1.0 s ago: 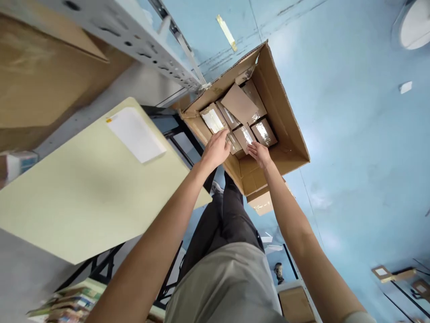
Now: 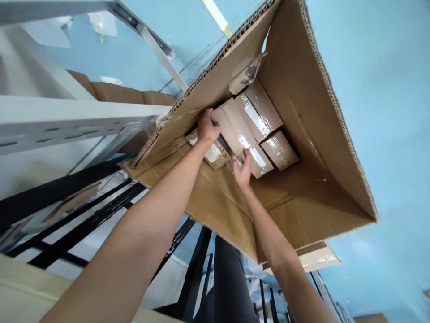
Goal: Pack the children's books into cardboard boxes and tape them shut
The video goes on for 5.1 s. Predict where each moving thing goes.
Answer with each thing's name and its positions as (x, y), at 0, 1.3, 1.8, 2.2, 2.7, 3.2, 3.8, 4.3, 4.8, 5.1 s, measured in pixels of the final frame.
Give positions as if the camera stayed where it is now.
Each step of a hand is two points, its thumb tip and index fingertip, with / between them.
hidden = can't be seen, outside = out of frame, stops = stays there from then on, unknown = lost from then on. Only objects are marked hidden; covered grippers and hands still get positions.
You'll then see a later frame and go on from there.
left hand: (225, 119)/(218, 110) outside outside outside outside outside outside outside outside outside
right hand: (233, 155)/(244, 144) outside outside outside outside outside outside outside outside outside

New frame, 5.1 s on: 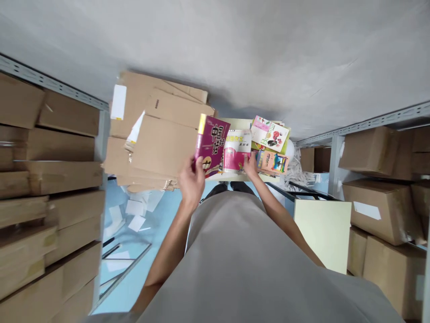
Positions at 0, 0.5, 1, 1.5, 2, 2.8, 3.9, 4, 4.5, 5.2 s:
purple children's book with cartoon cover: (212, 144) (220, 153) (207, 156) (206, 158) (205, 158) (203, 159) (205, 159) (205, 158) (230, 165) (313, 247)
left hand: (202, 155)/(201, 153) (200, 155)/(205, 156) (162, 145)/(162, 140) (166, 148)/(166, 142) (170, 149)/(168, 142) (178, 149)/(175, 141) (179, 150)/(175, 141) (180, 150)/(176, 141) (216, 158)/(217, 156) (308, 238)/(296, 228)
right hand: (245, 153)/(245, 153) (232, 154)/(229, 150) (214, 158)/(216, 153) (212, 158)/(216, 155) (210, 159)/(214, 155) (208, 159)/(213, 156) (211, 159)/(214, 156) (211, 159)/(214, 156) (240, 170)/(240, 164) (325, 267)/(316, 251)

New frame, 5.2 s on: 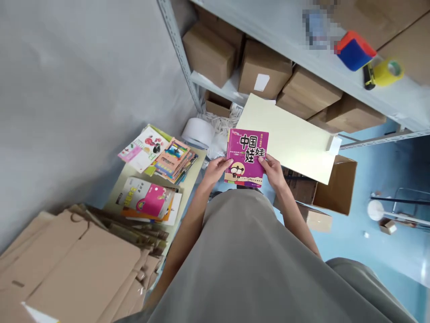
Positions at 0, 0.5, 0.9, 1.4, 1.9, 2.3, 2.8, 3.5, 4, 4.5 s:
purple children's book with cartoon cover: (247, 157) (285, 123) (302, 104) (309, 112) (292, 109) (300, 110) (306, 110) (297, 107) (306, 104) (308, 103)
left hand: (234, 160)/(233, 161) (282, 127)/(272, 131) (301, 128)/(293, 124) (297, 111)/(289, 120) (295, 112)/(287, 117) (303, 123)/(293, 113) (300, 114)/(289, 118) (296, 112)/(283, 115) (301, 113)/(288, 115) (308, 119)/(298, 120)
right hand: (258, 157)/(254, 154) (305, 122)/(294, 121) (299, 118)/(297, 111) (324, 113)/(307, 113) (308, 113)/(300, 109) (310, 110)/(297, 116) (321, 109)/(306, 113) (322, 109)/(316, 102) (319, 106)/(309, 101) (311, 112)/(302, 105)

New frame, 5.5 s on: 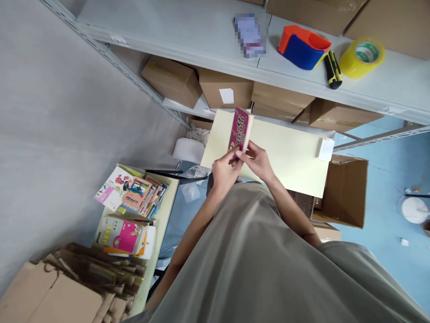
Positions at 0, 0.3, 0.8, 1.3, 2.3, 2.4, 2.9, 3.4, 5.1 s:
purple children's book with cartoon cover: (241, 133) (241, 143) (244, 141) (244, 159) (240, 146) (240, 145) (230, 137) (225, 139) (225, 139)
white foam wrapping sheet: hidden hidden hidden hidden hidden hidden hidden (195, 142) (213, 156)
left hand: (248, 158)/(243, 151) (226, 146)/(219, 139) (225, 148)/(223, 143) (224, 152)/(227, 151) (223, 139)/(225, 143) (223, 140)/(224, 143) (217, 148)/(219, 142) (198, 158)/(199, 157) (213, 162)/(212, 164)
right hand: (240, 151)/(237, 141) (253, 145)/(246, 139) (258, 147)/(250, 139) (248, 154)/(244, 160) (250, 140)/(254, 147) (249, 140)/(254, 147) (236, 133)/(240, 136) (217, 134)/(220, 136) unknown

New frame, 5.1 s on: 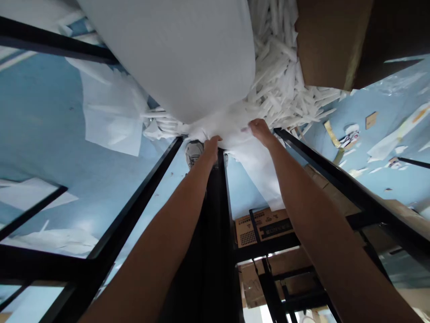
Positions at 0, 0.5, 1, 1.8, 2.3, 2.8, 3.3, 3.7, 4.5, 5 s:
white foam wrapping sheet: (232, 128) (233, 139) hidden hidden hidden hidden outside outside outside outside
left hand: (221, 136)/(214, 138) (212, 151)/(208, 156) unknown

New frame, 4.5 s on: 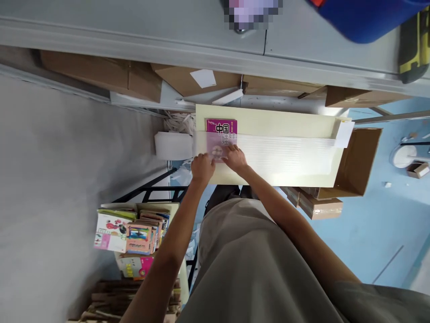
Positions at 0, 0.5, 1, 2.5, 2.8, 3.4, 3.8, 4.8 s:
purple children's book with cartoon cover: (221, 140) (222, 139) (244, 128) (292, 157) (293, 158) (293, 156) (298, 159) (270, 155)
white foam wrapping sheet: (265, 156) (264, 159) (269, 161) (260, 157) (264, 160) (251, 156) (251, 157) (233, 153)
left hand: (213, 159)/(208, 156) (218, 130)/(213, 126) (233, 128)/(228, 125) (280, 151)/(279, 146) (280, 153)/(278, 146) (286, 167)/(277, 152) (293, 170)/(291, 159) unknown
right hand: (223, 157)/(222, 149) (221, 158)/(220, 147) (229, 171)/(224, 168) (320, 158)/(318, 162) (307, 158)/(304, 162) (308, 152)/(303, 152) (299, 151)/(305, 159) (274, 145)/(274, 136)

